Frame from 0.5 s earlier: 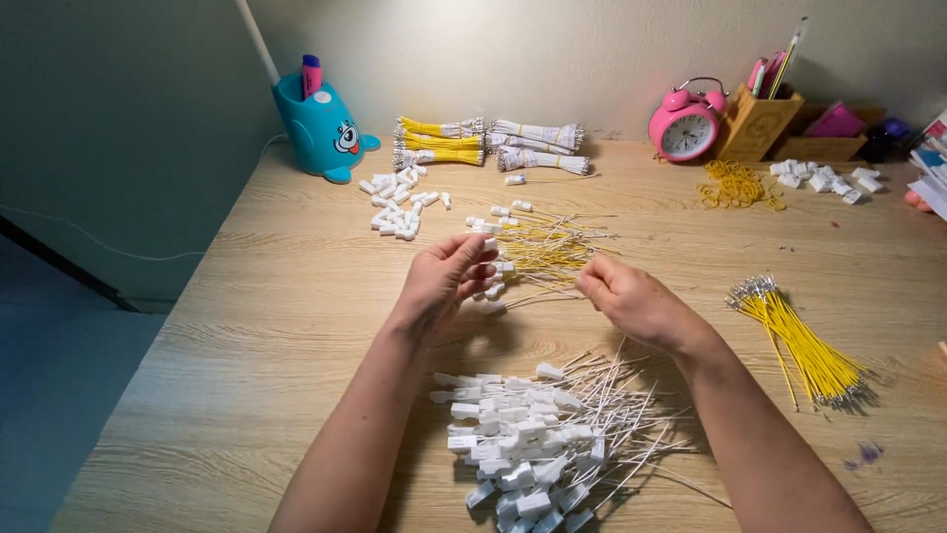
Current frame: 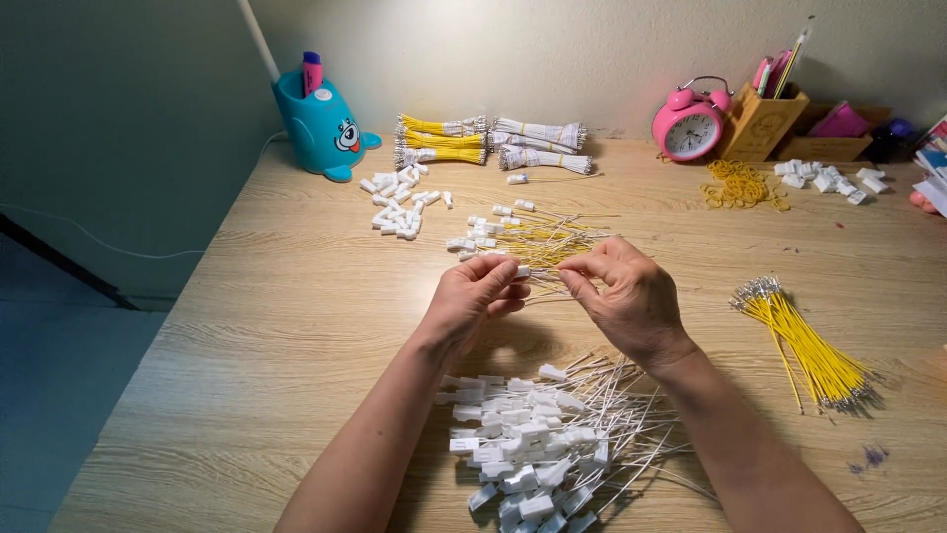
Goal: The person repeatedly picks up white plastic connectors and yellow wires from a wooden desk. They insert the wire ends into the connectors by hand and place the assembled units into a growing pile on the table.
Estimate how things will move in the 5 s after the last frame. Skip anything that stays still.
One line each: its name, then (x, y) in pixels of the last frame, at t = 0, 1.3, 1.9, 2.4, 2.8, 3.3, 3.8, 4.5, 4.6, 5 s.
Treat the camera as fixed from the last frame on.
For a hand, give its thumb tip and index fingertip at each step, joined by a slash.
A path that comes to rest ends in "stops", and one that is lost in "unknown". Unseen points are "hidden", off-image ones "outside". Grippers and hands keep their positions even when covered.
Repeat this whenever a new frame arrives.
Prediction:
white plastic connector with wire: (522, 272) (533, 280) (540, 285) hidden hidden hidden hidden hidden hidden hidden
small bunch of yellow wires: hidden hidden hidden hidden hidden hidden (741, 325) (735, 344) (737, 353) (754, 343)
left hand: (516, 262)/(517, 262) (522, 269)/(528, 269) (533, 275)/(535, 273) (506, 258)/(493, 226) (513, 291)/(521, 279) (508, 289)/(517, 280) (514, 289)/(522, 273) (510, 289)/(521, 281) stops
right hand: (563, 274)/(559, 270) (562, 280)/(559, 279) (552, 284)/(548, 282) (668, 236)/(659, 221) (744, 313)/(783, 295) (744, 332)/(771, 321) (737, 341)/(748, 338) (748, 359)/(755, 368) (758, 373)/(767, 372) (774, 360)/(771, 367)

